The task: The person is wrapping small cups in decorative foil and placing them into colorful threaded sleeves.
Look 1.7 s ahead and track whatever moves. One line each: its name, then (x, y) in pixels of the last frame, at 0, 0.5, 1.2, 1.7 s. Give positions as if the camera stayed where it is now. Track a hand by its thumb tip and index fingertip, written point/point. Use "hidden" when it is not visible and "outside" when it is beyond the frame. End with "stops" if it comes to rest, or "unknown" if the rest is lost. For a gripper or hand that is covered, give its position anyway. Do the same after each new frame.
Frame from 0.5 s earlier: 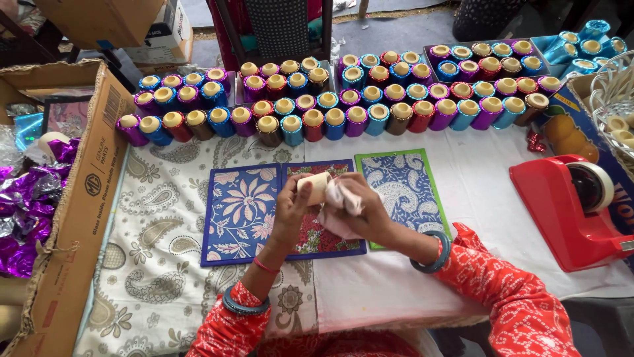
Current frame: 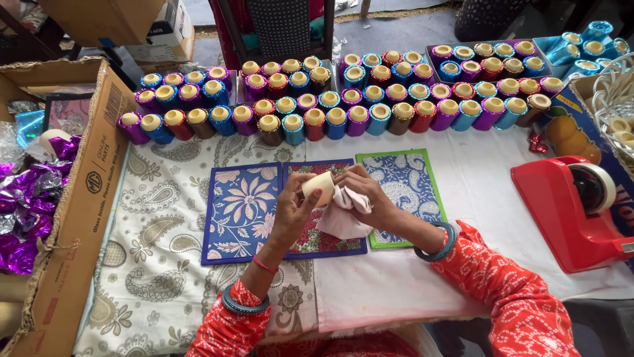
small beige cup: (318, 188) (329, 185) (333, 180) (319, 180)
white cloth: (346, 212) (356, 193) (355, 200) (416, 161)
left hand: (316, 190)/(313, 176) (321, 190)/(321, 189) (334, 200)/(327, 193) (323, 193)/(313, 181)
right hand: (340, 207)/(334, 191) (350, 176)/(353, 161) (356, 167)/(343, 170) (391, 149)/(403, 149)

